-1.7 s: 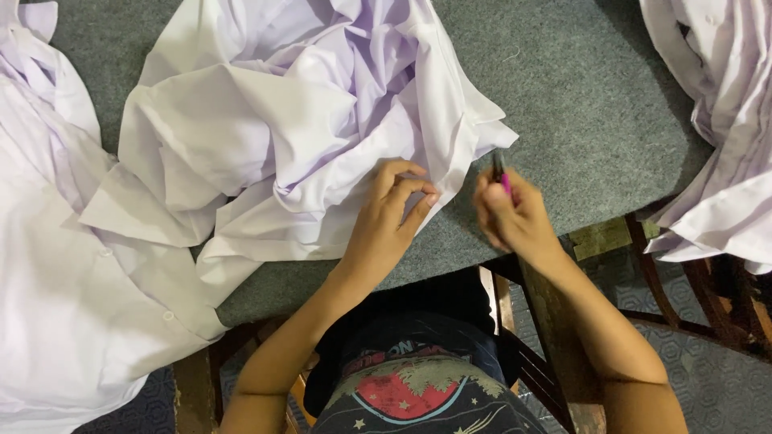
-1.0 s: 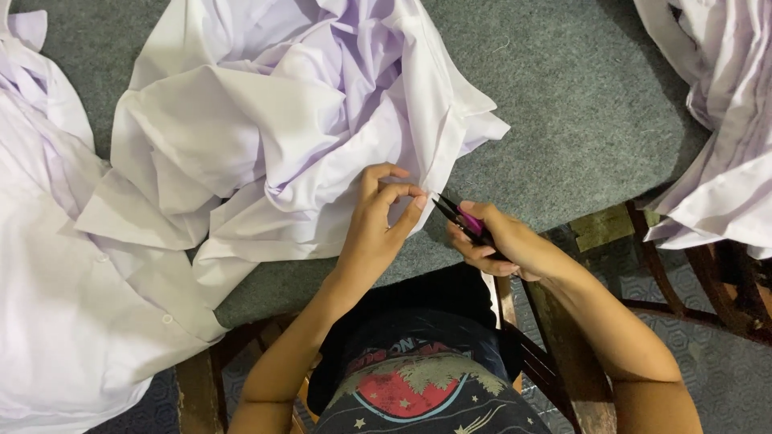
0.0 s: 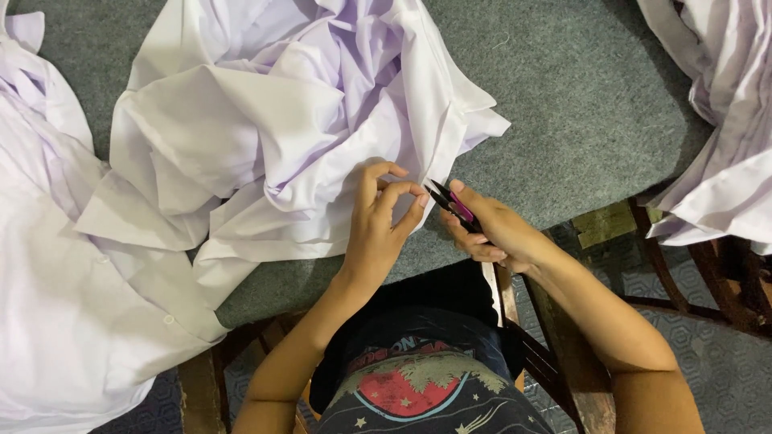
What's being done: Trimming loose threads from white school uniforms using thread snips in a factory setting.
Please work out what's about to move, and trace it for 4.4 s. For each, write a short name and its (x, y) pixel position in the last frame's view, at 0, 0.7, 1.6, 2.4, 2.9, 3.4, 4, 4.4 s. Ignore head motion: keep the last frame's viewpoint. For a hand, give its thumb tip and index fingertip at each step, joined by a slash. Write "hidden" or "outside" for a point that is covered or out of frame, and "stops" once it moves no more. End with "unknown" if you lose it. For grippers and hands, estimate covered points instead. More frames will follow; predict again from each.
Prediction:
black and pink thread snips: (456, 207) hidden (476, 214) (459, 206) (445, 202) (440, 199) stops
left hand: (424, 195)/(418, 195) (423, 195)/(418, 195) (425, 196)/(424, 188) (427, 184)/(410, 189) (423, 183)/(402, 187) (420, 180)/(402, 188) stops
right hand: (452, 180)/(452, 229) (458, 191)/(462, 225) (458, 220)/(472, 204) (449, 215)/(462, 202) (442, 210)/(450, 191) stops

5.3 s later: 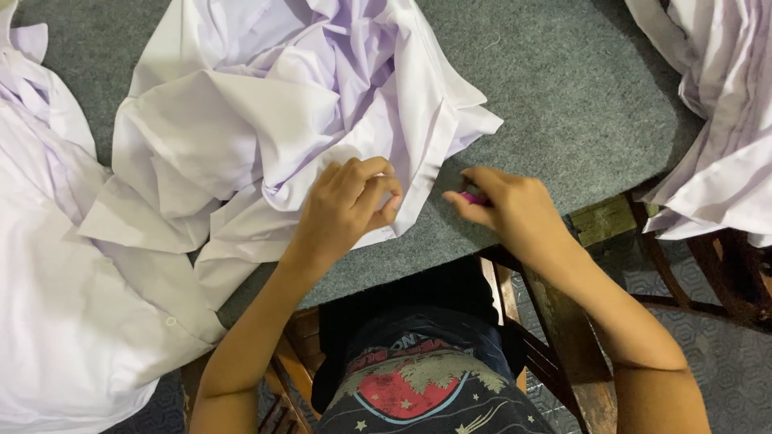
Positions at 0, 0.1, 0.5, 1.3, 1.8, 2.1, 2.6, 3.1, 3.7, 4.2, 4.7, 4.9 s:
black and pink thread snips: (469, 194) (483, 187) (465, 176) (461, 205) (436, 199) (428, 195) (431, 200) (477, 180) (475, 171) (474, 174) (469, 175) (459, 176)
left hand: (397, 189)/(385, 191) (406, 200)/(394, 200) (414, 188)/(411, 177) (412, 186)/(405, 185) (412, 185)/(407, 188) (410, 181)/(402, 186) (406, 182)/(395, 185) (423, 212)/(411, 187) (396, 185)/(399, 178) (408, 192)/(413, 186) (408, 189)/(400, 191) (405, 192)/(396, 193)
right hand: (448, 196)/(462, 181) (460, 191)/(471, 180) (427, 194)/(455, 194) (448, 207)/(457, 188) (438, 209)/(451, 195) (430, 207)/(443, 191) (434, 210)/(447, 196) (447, 193)/(467, 186) (429, 183)/(458, 185) (433, 185)/(464, 190) (425, 185)/(457, 189) (431, 185)/(445, 183)

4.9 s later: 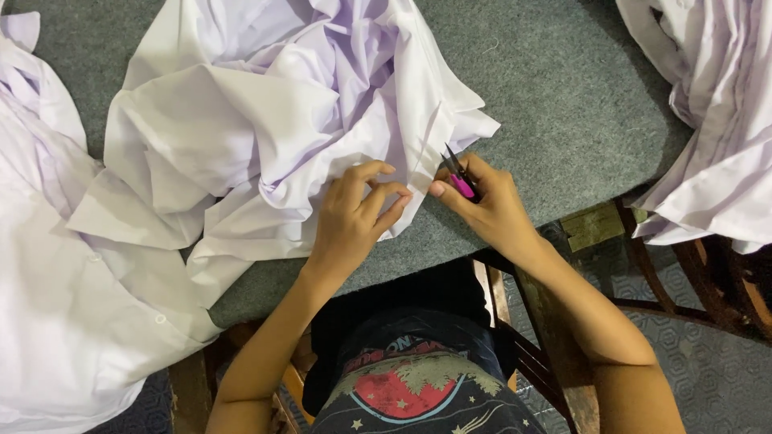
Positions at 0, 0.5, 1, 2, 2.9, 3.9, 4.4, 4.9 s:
black and pink thread snips: (460, 178) (435, 221) (427, 213) (428, 213) hidden (578, 79) outside outside
white uniform shirt with badge and flag patch: (302, 127) (302, 127) (303, 128) (300, 129) (299, 126) (304, 122) (323, 150) (345, 164)
left hand: (407, 193)/(398, 193) (399, 191)/(390, 195) (395, 192)/(393, 201) (394, 193)/(393, 202) (420, 219)/(393, 193) (379, 237)/(373, 236) (377, 275)/(398, 277) (336, 237)/(349, 227)
right hand: (432, 187)/(446, 185) (432, 192)/(434, 241) (422, 186)/(423, 232) (418, 189)/(431, 229) (466, 198)/(475, 216) (510, 66)/(549, 95) outside outside

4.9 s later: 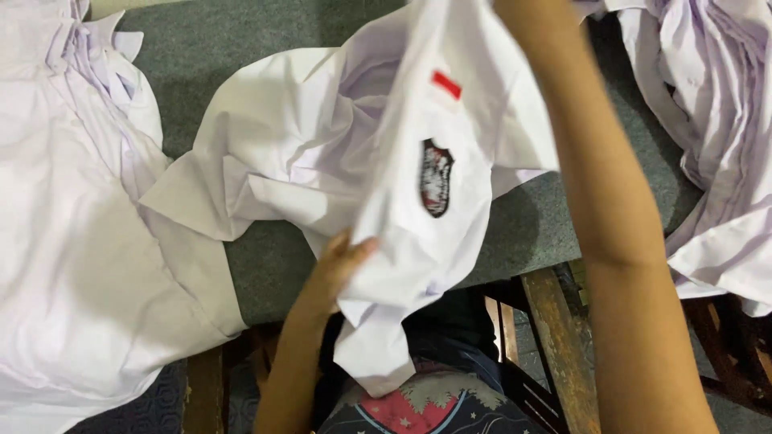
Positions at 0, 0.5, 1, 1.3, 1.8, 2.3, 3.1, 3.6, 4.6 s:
black and pink thread snips: (587, 28) (519, 24) (576, 14) (575, 49) (572, 100) (546, 154) (543, 185) (553, 194) (553, 194)
white uniform shirt with badge and flag patch: (392, 181) (363, 176) (373, 168) (381, 172) (373, 169) (372, 172) (386, 180) (397, 175) (412, 204)
left hand: (373, 245)/(382, 239) (304, 239)/(292, 255) (328, 297)/(336, 292) (353, 297)/(354, 264) (283, 239)/(290, 224) (312, 223)/(311, 215) (364, 295)/(371, 283) (301, 185)/(288, 171) (372, 187)/(357, 144)
right hand: outside (484, 35)/(498, 26) (534, 17)/(563, 8) unknown

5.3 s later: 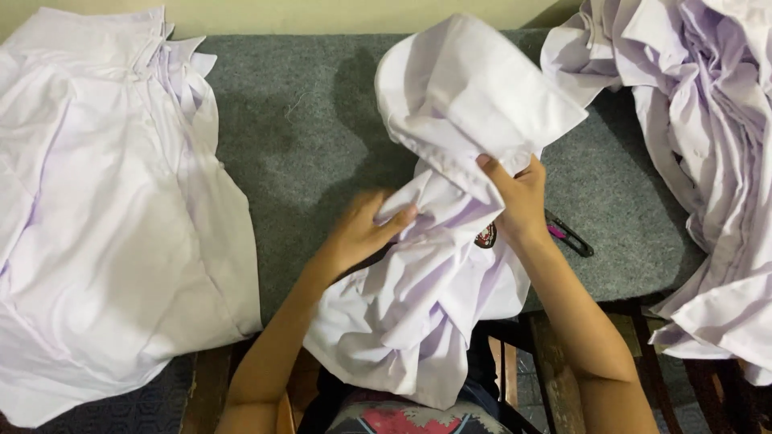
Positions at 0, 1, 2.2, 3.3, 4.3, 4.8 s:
white uniform shirt with badge and flag patch: (440, 217) (407, 231) (436, 208) (426, 191) (413, 197) (404, 209)
left hand: (414, 219)/(394, 198) (350, 205)/(354, 182) (322, 144)/(333, 141) (298, 230)/(303, 167) (277, 208)/(259, 202) (270, 228)/(261, 198)
right hand: (474, 157)/(480, 143) (452, 192)/(459, 185) (512, 223)/(495, 189) (588, 146)/(572, 148) (340, 272)/(319, 270) (355, 232)/(346, 225)

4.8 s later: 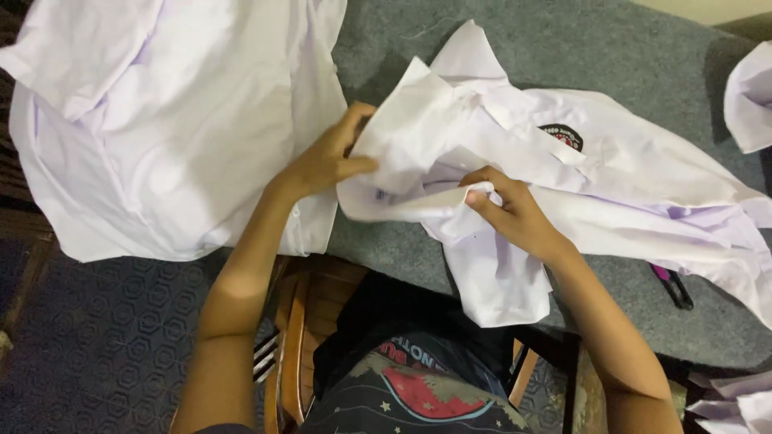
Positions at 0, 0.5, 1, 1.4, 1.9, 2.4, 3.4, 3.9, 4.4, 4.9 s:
white uniform shirt with badge and flag patch: (543, 193) (544, 183) (550, 187) (550, 185) (560, 186) stops
left hand: (380, 158)/(380, 122) (366, 138)/(378, 139) (396, 148)/(417, 149) (401, 172)/(408, 186) (405, 206)/(393, 175) (440, 181)/(432, 178) (432, 173)/(411, 169) (426, 185)/(406, 167) (439, 177)/(411, 150) (438, 178)/(410, 155)
right hand: (466, 195)/(456, 184) (465, 183)/(479, 204) (445, 177)/(445, 169) (445, 188)/(437, 186) (436, 186)/(450, 171) (439, 127)/(442, 117) (449, 170)/(456, 166) (450, 176)/(449, 174) (462, 166)/(445, 164) (453, 175)/(445, 173)

